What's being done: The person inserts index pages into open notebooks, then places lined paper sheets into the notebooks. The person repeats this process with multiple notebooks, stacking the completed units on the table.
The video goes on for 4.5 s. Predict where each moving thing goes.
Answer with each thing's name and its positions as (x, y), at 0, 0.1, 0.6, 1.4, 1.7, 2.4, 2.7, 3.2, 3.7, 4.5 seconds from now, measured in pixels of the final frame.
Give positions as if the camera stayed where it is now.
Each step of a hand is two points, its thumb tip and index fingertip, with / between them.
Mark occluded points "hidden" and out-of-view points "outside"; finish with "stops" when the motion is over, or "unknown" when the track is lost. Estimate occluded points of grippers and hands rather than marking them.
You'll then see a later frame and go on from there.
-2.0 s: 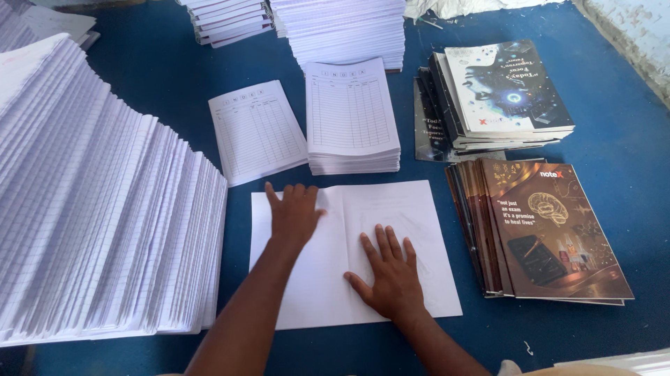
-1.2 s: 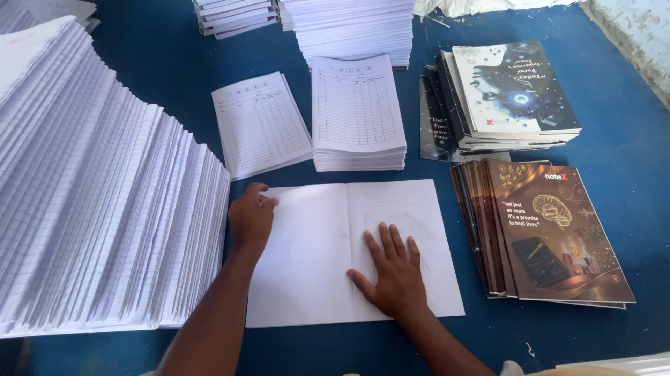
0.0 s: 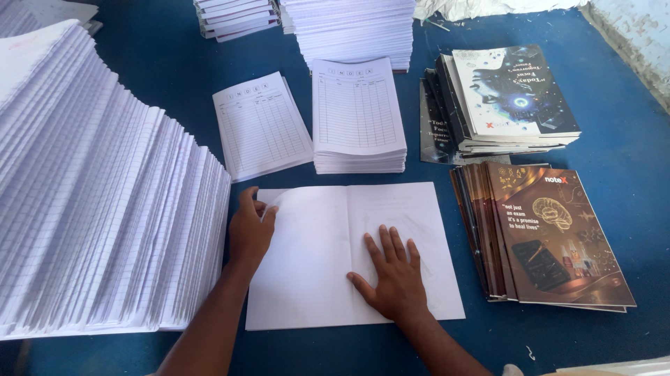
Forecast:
bundle of lined paper sheets: (25, 57) (25, 57) (25, 57) (25, 57) (25, 57) (25, 57) (25, 57) outside outside outside
left hand: (274, 208)/(255, 192) (271, 210)/(250, 192) (274, 233)/(270, 223) (272, 276)/(270, 241) (275, 277)/(269, 239) (274, 281)/(272, 243) stops
right hand: (352, 276)/(368, 237) (352, 276)/(368, 237) (350, 276)/(368, 236) (351, 279)/(368, 240) (348, 279)/(364, 238) (172, 156)/(184, 171) (122, 138)/(141, 155) outside/(38, 127) (15, 101)/(59, 112) (49, 110)/(91, 112)

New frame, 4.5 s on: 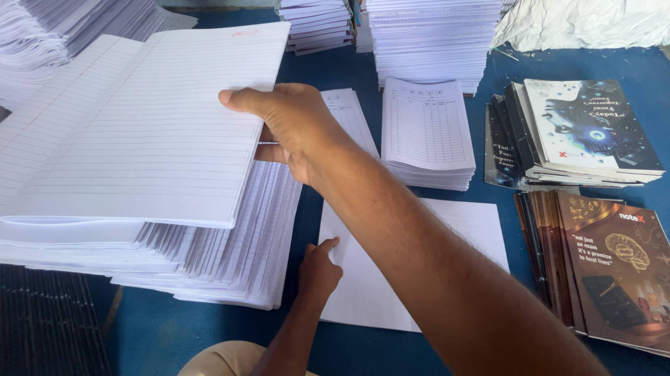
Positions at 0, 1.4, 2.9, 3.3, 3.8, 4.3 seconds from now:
folded white index sheet: (393, 274) (393, 274) (393, 261) (391, 261) (386, 259) (381, 251)
bundle of lined paper sheets: (167, 125) (439, 198) (470, 264) (466, 264) stops
left hand: (333, 271)/(335, 238) (335, 271)/(333, 236) (331, 268)/(332, 237) (333, 269)/(332, 237) (341, 260)/(329, 224) (376, 238)/(374, 237)
right hand: (227, 97)/(236, 102) (477, 193)/(469, 173) (497, 259)/(496, 242) (494, 259)/(495, 241) (492, 260)/(496, 243) (491, 260)/(494, 247)

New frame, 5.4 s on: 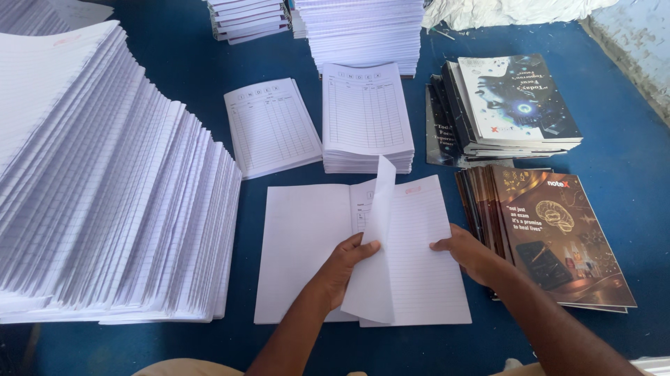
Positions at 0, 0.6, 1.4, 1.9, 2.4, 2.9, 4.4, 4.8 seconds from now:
folded white index sheet: (377, 245) (401, 249) (409, 251) (410, 244) (397, 228) (401, 206) (402, 196) (399, 206)
left hand: (381, 243)/(383, 238) (400, 252)/(405, 251) (360, 237)/(365, 236) (348, 239)/(347, 233) (343, 221)/(350, 214) (349, 214)/(354, 203) (347, 207)/(352, 197) (344, 209)/(352, 201)
right hand: (429, 244)/(435, 233) (433, 237)/(435, 235) (424, 239)/(428, 233) (427, 231)/(427, 221) (424, 222)/(423, 214) (425, 217)/(421, 210) (427, 209)/(426, 206) (430, 209)/(430, 206)

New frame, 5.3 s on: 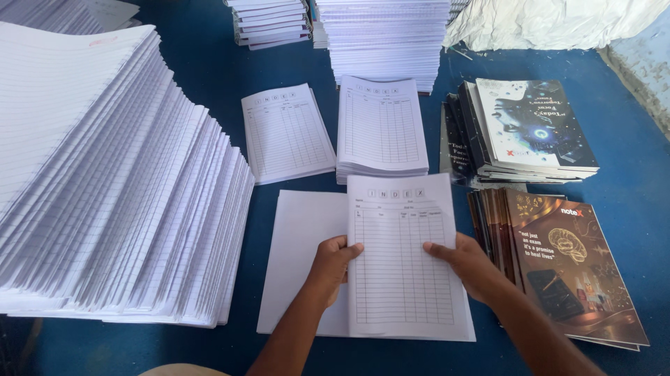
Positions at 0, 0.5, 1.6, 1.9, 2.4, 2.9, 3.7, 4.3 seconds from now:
folded white index sheet: (404, 256) (399, 258) (392, 262) (389, 252) (391, 229) (388, 214) (398, 190) (407, 131)
folded white index sheet: (309, 261) (309, 261) (309, 261) (309, 261) (309, 261) (326, 273) (364, 275) (370, 260)
left hand: (361, 246)/(366, 245) (356, 249)/(362, 249) (350, 250)/(357, 249) (348, 248)/(352, 243) (351, 239)/(350, 228) (357, 244)/(354, 229) (334, 224)/(332, 218) (356, 240)/(343, 219)
right hand: (427, 245)/(429, 245) (421, 250)/(424, 250) (434, 312)/(434, 310) (433, 299)/(429, 293) (438, 272)/(428, 263) (430, 261)/(426, 251) (438, 243)/(430, 232) (445, 181)/(438, 172)

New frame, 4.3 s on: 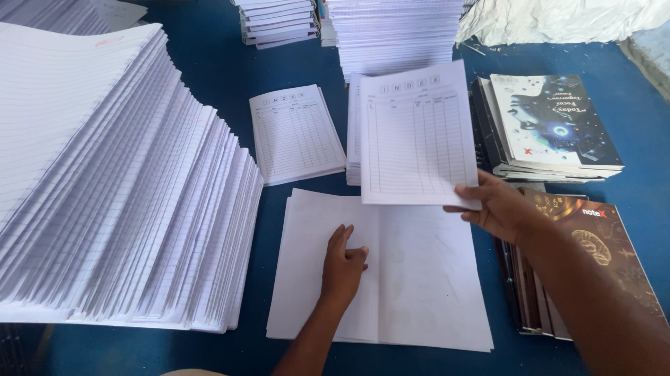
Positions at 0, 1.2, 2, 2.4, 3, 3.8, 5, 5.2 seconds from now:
folded white index sheet: (417, 136) (398, 104) (393, 111) (392, 114) stops
right hand: (457, 187)/(449, 177) (433, 138)/(428, 132) (426, 140)/(422, 137) (422, 141)/(428, 142) (421, 152)/(442, 151) (412, 172)/(444, 153) (378, 278)/(396, 242) (375, 283)/(395, 243)

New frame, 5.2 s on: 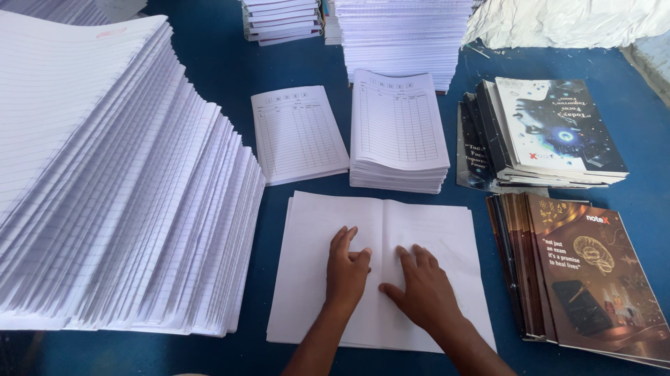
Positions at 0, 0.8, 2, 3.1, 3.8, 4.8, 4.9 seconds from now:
left hand: (367, 250)/(354, 229) (308, 226)/(287, 204) (347, 245)/(326, 220) (324, 242)/(299, 218) (305, 258)/(306, 247) (300, 264)/(305, 245) (299, 264)/(305, 245)
right hand: (382, 290)/(401, 249) (380, 290)/(400, 250) (379, 292)/(401, 251) (380, 292)/(400, 251) (372, 297)/(400, 255) (372, 227)/(384, 231) (359, 216)/(372, 221)

